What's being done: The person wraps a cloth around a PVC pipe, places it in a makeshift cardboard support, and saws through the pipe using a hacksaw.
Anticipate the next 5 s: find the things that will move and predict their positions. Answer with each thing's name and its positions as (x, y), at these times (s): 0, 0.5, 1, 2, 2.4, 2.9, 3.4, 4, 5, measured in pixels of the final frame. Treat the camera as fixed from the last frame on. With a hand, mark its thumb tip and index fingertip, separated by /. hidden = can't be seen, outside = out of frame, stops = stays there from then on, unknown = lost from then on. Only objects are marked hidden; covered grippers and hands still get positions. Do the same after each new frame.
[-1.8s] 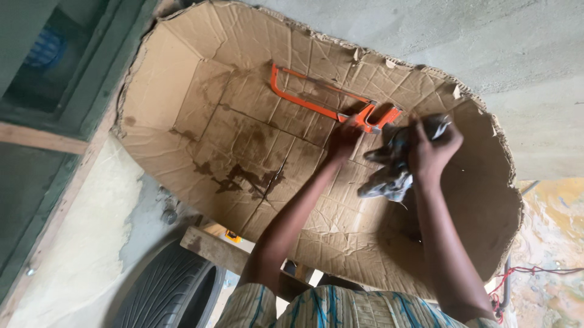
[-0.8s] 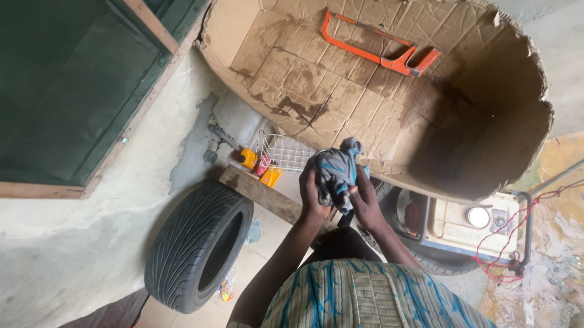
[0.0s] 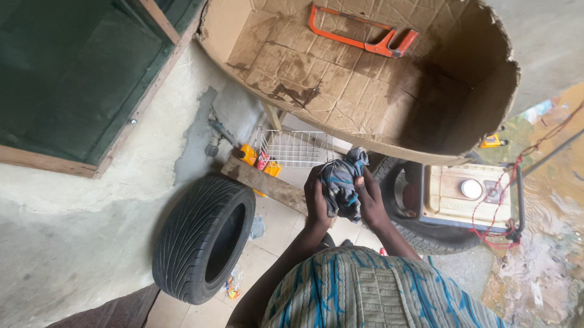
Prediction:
grey and blue patterned cloth: (342, 185) (361, 213) (356, 220) outside outside outside outside outside outside
left hand: (319, 177)/(330, 169) (335, 202)/(343, 193) (360, 217)/(359, 202) outside/(394, 322) outside outside outside outside outside
right hand: (358, 179)/(357, 165) (376, 199)/(373, 207) (372, 212)/(380, 224) outside outside outside outside outside outside

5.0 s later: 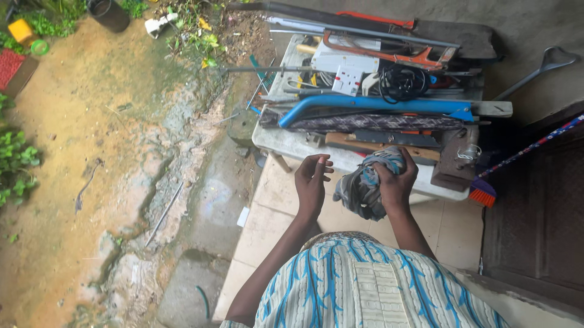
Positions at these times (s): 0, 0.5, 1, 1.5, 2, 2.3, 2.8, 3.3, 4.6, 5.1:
grey and blue patterned cloth: (367, 184) (344, 149) (354, 117) (371, 88) (362, 86) (355, 92) (348, 92) (348, 87) (348, 45) (340, 54)
white electrical wall socket: (347, 80) (347, 80) (347, 80) (347, 80) (349, 80) (349, 83) (348, 86) (346, 89) (346, 64) (335, 69)
left hand: (323, 159)/(328, 157) (303, 120)/(310, 123) (314, 92)/(320, 94) (336, 60)/(341, 64) (341, 54)/(340, 61) (339, 58)/(332, 61) (339, 68)/(338, 67) (340, 70)/(338, 72) (341, 51)/(343, 41) (327, 52)/(328, 42)
right hand: (377, 163)/(386, 152) (355, 128)/(368, 118) (364, 97)/(372, 89) (379, 66)/(391, 57) (365, 66)/(370, 61) (355, 72)/(361, 63) (346, 69)/(357, 62) (348, 62)/(360, 56) (346, 39)/(360, 14) (343, 27)/(357, 13)

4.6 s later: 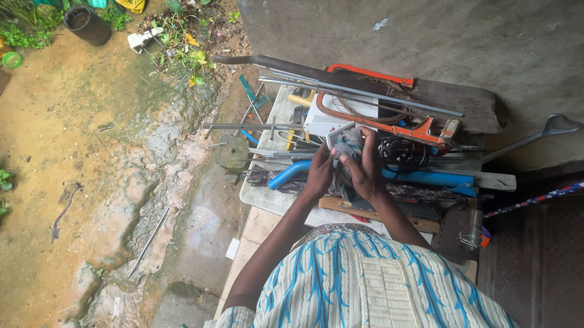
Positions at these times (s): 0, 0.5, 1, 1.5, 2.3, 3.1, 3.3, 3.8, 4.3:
grey and blue patterned cloth: (345, 162) (335, 168) (293, 184) (299, 202) (324, 218) (291, 244) (272, 251) (240, 317) outside
white electrical wall socket: (340, 135) (326, 144) (298, 157) (294, 168) (306, 182) (267, 199) (261, 210) (236, 238) (222, 264)
left hand: (336, 148)/(339, 133) (321, 157)/(322, 141) (294, 174)/(292, 155) (284, 187)/(286, 170) (304, 207)/(307, 191) (262, 238)/(265, 223) (257, 249)/(253, 231) (226, 278)/(226, 260) (214, 307)/(209, 289)
right hand: (343, 155)/(358, 130) (339, 138)/(355, 126) (292, 169)/(289, 152) (296, 170)/(306, 156) (320, 183)/(321, 175) (283, 215)/(286, 202) (261, 225)/(261, 213) (226, 298)/(217, 287) outside

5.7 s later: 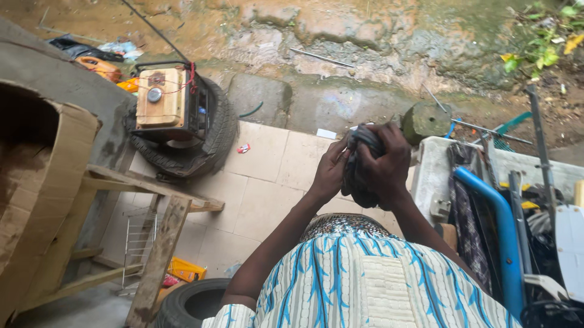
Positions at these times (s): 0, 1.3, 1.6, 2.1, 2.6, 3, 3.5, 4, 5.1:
grey and blue patterned cloth: (362, 168) (308, 142) (306, 148) (287, 173) (243, 200) (187, 236) (187, 229) (174, 190) (102, 221)
white electrical wall socket: (350, 135) (272, 123) (271, 134) (249, 158) (203, 198) (172, 214) (166, 209) (161, 203) (133, 219)
left hand: (349, 150)/(355, 134) (280, 133)/(260, 127) (284, 141)/(260, 134) (259, 164)/(238, 156) (194, 213)/(201, 185) (180, 232)/(178, 212) (171, 239)/(164, 216) (167, 199)/(146, 192) (149, 210)/(121, 207)
right hand: (363, 142)/(366, 128) (287, 129)/(287, 110) (304, 144)/(289, 125) (267, 161)/(256, 144) (227, 181)/(212, 170) (179, 245)/(152, 236) (163, 221)/(145, 216) (155, 191)/(137, 184) (112, 227)/(91, 225)

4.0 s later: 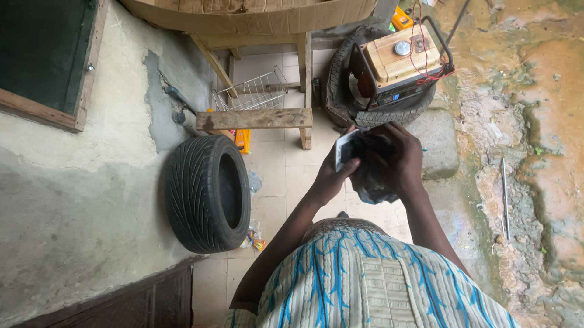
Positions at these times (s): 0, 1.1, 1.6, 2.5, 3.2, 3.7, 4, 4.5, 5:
grey and blue patterned cloth: (374, 169) (324, 116) (305, 113) (306, 104) (324, 77) (305, 57) (286, 49) (243, 50) (245, 47)
white electrical wall socket: (347, 150) (318, 122) (276, 104) (278, 84) (281, 36) (276, 21) (256, 18) (238, 34) (239, 25)
left hand: (356, 159)/(351, 130) (331, 134)/(325, 107) (283, 111)/(289, 102) (282, 85)/(280, 68) (279, 31)/(273, 17) (275, 17)/(272, 5) (248, 7)/outside (218, 32)/(238, 22) (221, 22)/(239, 13)
right hand: (366, 151)/(369, 133) (320, 125)/(320, 110) (310, 94)/(313, 79) (293, 80)/(299, 67) (325, 50)/(328, 30) (294, 50)/(296, 37) (277, 35)/(283, 18) (235, 51)/(232, 37) (240, 42)/(233, 28)

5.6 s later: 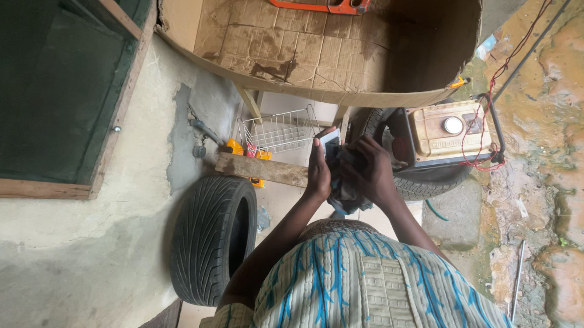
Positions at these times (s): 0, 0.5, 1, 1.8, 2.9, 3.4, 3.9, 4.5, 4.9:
grey and blue patterned cloth: (347, 184) (377, 168) (361, 148) (360, 121) (368, 82) (365, 84) (368, 73) (334, 120) (322, 136)
white electrical wall socket: (330, 145) (329, 130) (334, 122) (345, 90) (343, 55) (340, 57) stops
left hand: (314, 140)/(335, 129) (307, 122)/(328, 106) (312, 106)/(338, 107) (336, 78)/(341, 83) (341, 52)/(340, 55) (330, 48)/(329, 46) (340, 60)/(341, 54) (312, 97)/(312, 91) (293, 118)/(291, 110)
right hand: (345, 164)/(350, 147) (376, 150)/(372, 138) (360, 116)/(359, 112) (367, 83)/(367, 83) (362, 40)/(360, 44) (358, 47)/(357, 49) (368, 37)/(364, 42) (336, 85)/(334, 89) (318, 100)/(316, 105)

